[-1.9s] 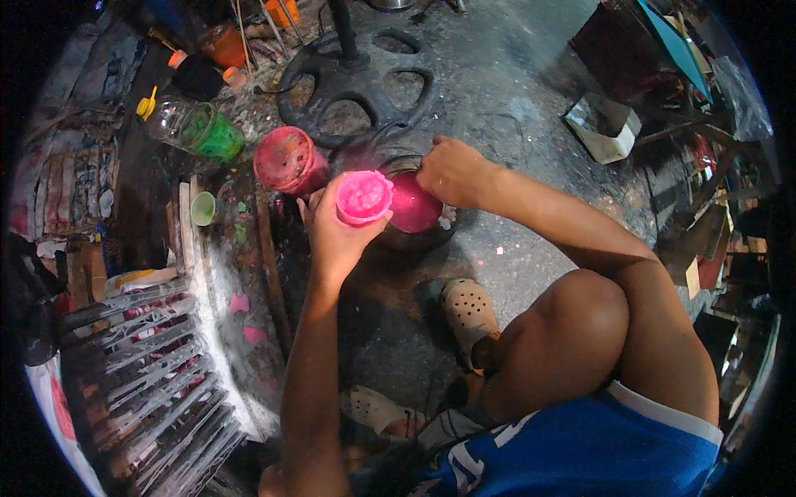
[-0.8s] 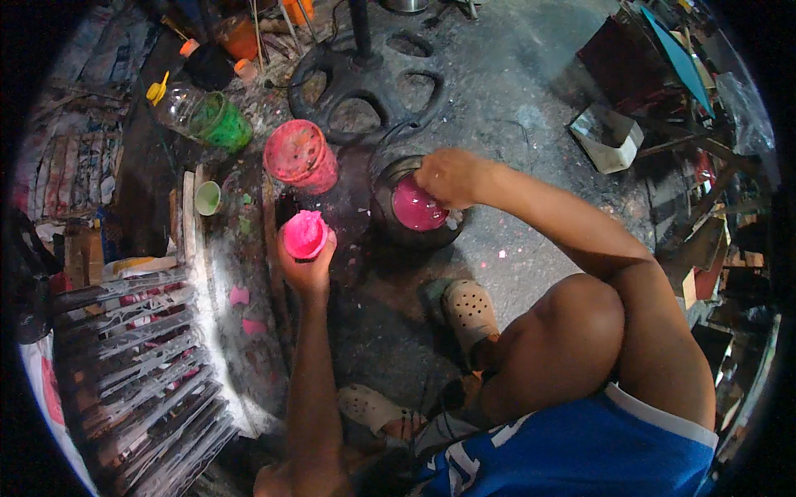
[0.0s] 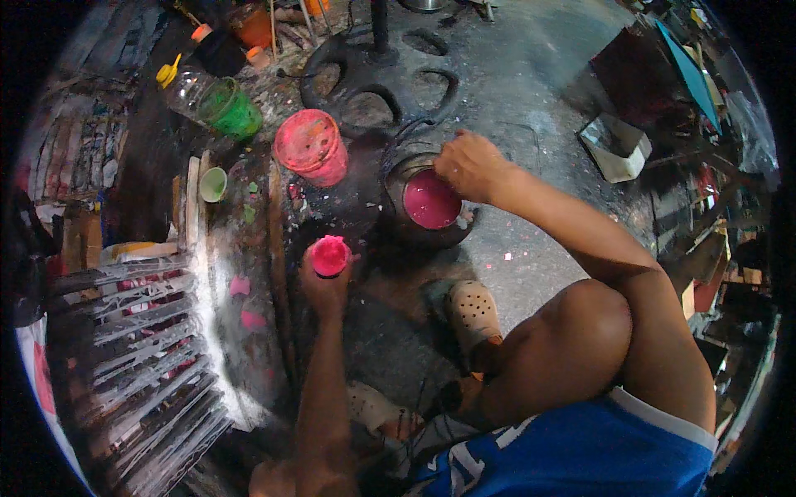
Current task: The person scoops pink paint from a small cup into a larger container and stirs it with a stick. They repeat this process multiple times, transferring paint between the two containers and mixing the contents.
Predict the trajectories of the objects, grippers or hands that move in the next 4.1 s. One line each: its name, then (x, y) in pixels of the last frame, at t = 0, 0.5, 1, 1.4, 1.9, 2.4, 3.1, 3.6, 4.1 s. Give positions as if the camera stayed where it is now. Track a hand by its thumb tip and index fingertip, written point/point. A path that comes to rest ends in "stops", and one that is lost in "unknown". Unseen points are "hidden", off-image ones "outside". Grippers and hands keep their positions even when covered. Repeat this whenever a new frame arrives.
small cup of pink paint: (328, 256) (336, 258) (351, 231) (400, 228) (408, 220) (409, 222) (407, 221) (403, 222) (382, 232)
thin metal stirring stick: hidden (435, 203) (473, 190) (488, 207) (485, 202) (479, 212) (478, 201) (474, 206) (409, 222)
left hand: (353, 253)/(321, 241) (358, 258)/(327, 244) (379, 239)/(347, 214) (411, 244)/(389, 207) (416, 233)/(394, 199) (416, 234)/(395, 204) (417, 236)/(393, 202) (414, 240)/(391, 201) (404, 243)/(374, 210)
right hand: (450, 182)/(451, 176) (452, 180)/(454, 177) (518, 182)/(536, 186) (541, 206)/(562, 216) (531, 198)/(550, 204) (520, 217)/(538, 221) (526, 207)/(548, 217) (522, 211)/(537, 211) (453, 231)/(460, 228)

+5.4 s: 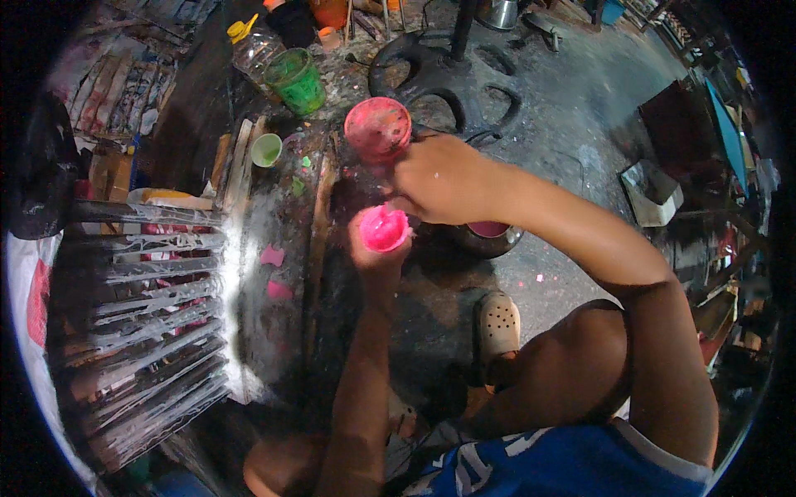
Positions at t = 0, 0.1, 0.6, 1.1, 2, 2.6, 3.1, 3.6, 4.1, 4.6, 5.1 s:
small cup of pink paint: (383, 229) (376, 230) (370, 246) (382, 259) stops
thin metal stirring stick: (388, 207) (386, 199) (372, 213) (388, 226) hidden hidden (383, 234) (383, 234) (383, 234) (383, 234) hidden
blackened metal kettle of pink paint: (488, 224) (488, 224) (487, 209) (483, 212) (483, 222) (467, 244) (464, 233) (465, 230) (467, 229) (459, 228) (469, 223)
left hand: (407, 230)/(376, 211) (401, 233)/(376, 213) (395, 244)/(361, 231) (414, 265)/(370, 244) (243, 250)/(231, 242) (256, 257)/(249, 260) (256, 258)/(248, 260) (257, 261)/(248, 265) (251, 268)/(246, 260) (245, 257)/(242, 246) (231, 256)/(235, 241)
right hand: (407, 202)/(408, 193) (380, 195)/(379, 179) (461, 162)/(451, 135) (489, 204)/(484, 174) (487, 210)/(513, 213) (459, 232)/(489, 232) (448, 229)/(476, 227) (450, 232)/(479, 230) (453, 231)/(477, 227) (447, 231)/(465, 226) (452, 228)/(480, 220)

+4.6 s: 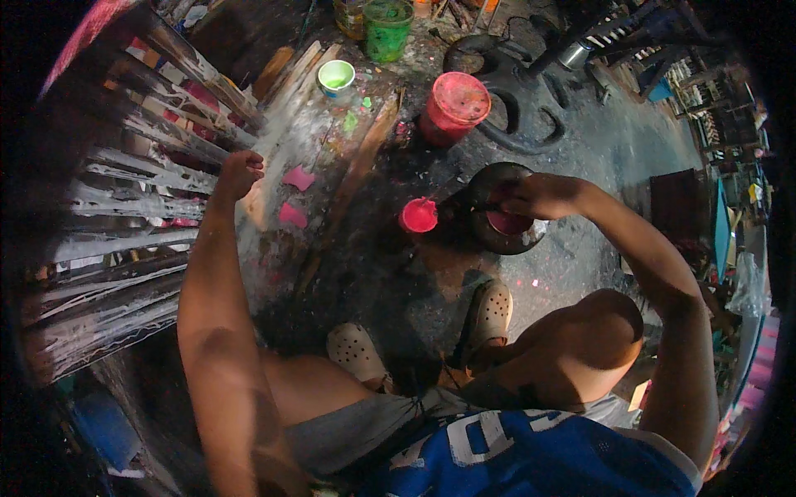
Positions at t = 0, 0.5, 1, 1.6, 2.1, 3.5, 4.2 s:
small cup of pink paint: (418, 216) (418, 216) (418, 216) (418, 216) (414, 217) (429, 186) (492, 165)
thin metal stirring stick: (440, 186) hidden hidden hidden (441, 188) (494, 155) (562, 142)
left hand: (260, 172)/(261, 161) (247, 166)/(256, 153) (261, 155)/(255, 156) (387, 234)/(372, 183) (426, 231)/(394, 201) (438, 195)/(411, 169) (492, 181)/(477, 141)
right hand: (501, 206)/(508, 210) (500, 207)/(518, 211) (498, 205)/(507, 208) (505, 174)/(536, 185) (484, 146)/(495, 128) (461, 169)/(458, 161) (530, 140)/(534, 145)

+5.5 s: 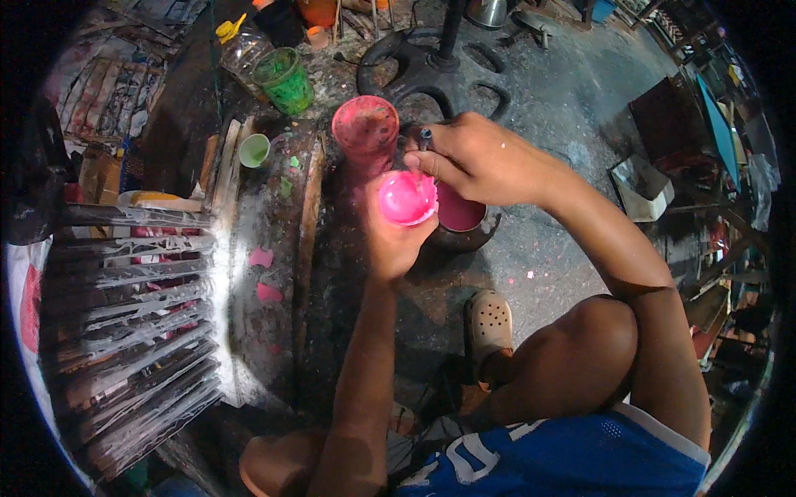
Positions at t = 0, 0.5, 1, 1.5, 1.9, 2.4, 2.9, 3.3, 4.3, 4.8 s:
left hand: (430, 206)/(394, 172) (434, 201)/(396, 165) (431, 202)/(390, 158) (432, 203)/(390, 157) (433, 205)/(398, 159) (435, 203)/(393, 158) (437, 205)/(399, 157) (443, 203)/(405, 156) (443, 204)/(402, 156) (446, 204)/(398, 150)

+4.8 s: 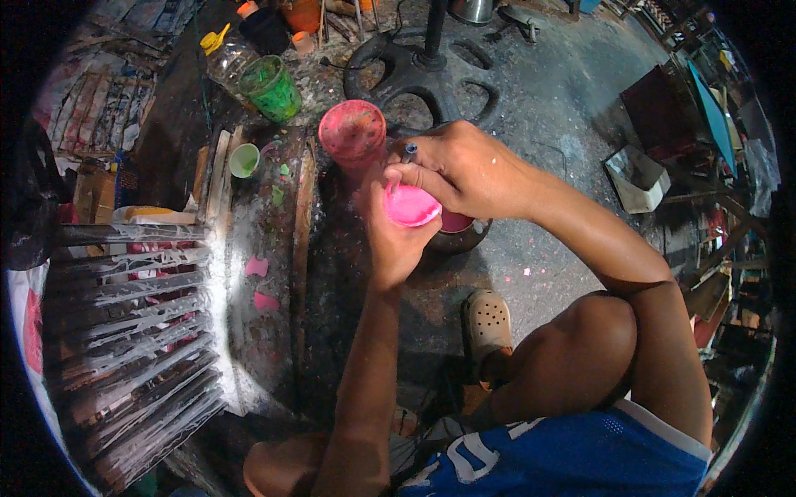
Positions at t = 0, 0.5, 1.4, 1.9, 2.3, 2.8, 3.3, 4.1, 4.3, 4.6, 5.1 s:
small cup of pink paint: (412, 203) (409, 199) (422, 203) (419, 205) (421, 208) (419, 210) (417, 210) (413, 204) (417, 200) (418, 194) (426, 186)
thin metal stirring stick: (403, 166) (435, 149) (457, 137) (475, 142) (480, 139) (489, 137) (495, 132) (468, 164) (464, 169) (475, 168) (462, 219)
left hand: (437, 210)/(386, 159) (433, 210)/(402, 172) (437, 216)/(416, 177) (437, 218)/(412, 180) (435, 222)/(411, 186) (439, 226)/(411, 187) (436, 226)/(409, 186) (439, 217)/(409, 179) (439, 210)/(407, 173) (439, 205)/(402, 169) (450, 202)/(416, 163)
right hand: (389, 182)/(419, 173) (425, 150)/(458, 150) (462, 102)/(460, 126) (479, 106)/(475, 132) (483, 105)/(481, 128) (493, 100)/(494, 118) (506, 96)/(504, 112) (462, 150)/(467, 162) (458, 164)/(465, 169) (476, 168)/(479, 160) (468, 249)/(477, 234)

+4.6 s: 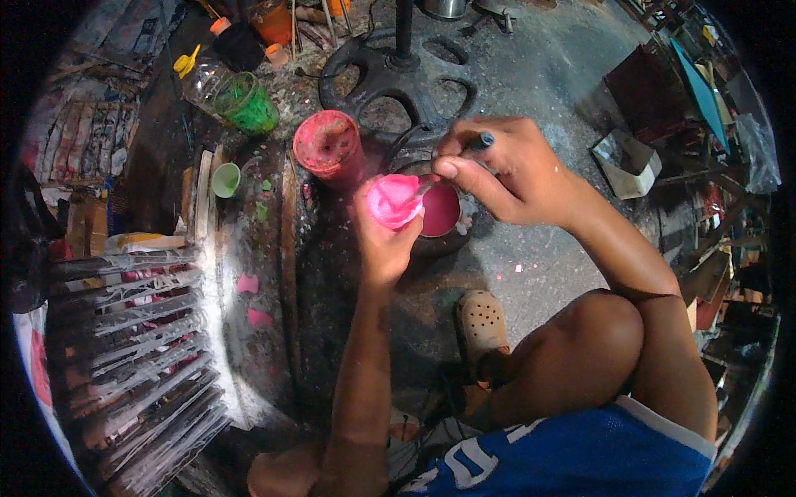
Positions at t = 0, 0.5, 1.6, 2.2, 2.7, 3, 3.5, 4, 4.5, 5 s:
thin metal stirring stick: (439, 176) (430, 230) (457, 177) (441, 149) (438, 135) (443, 136) (448, 139) (432, 134) (422, 134) (434, 145)
left hand: (418, 210)/(377, 178) (429, 207)/(391, 170) (421, 214)/(384, 176) (431, 219)/(388, 179) (424, 222)/(380, 175) (429, 222)/(387, 174) (418, 222)/(381, 176) stops
right hand: (439, 177)/(443, 167) (439, 260)/(447, 245) (466, 167)/(467, 169) (448, 126)/(453, 120) (447, 225)/(434, 213) (447, 226)/(441, 216) (436, 230)/(426, 211) (436, 226)/(427, 212) (444, 222)/(436, 209) (447, 190)/(445, 177)

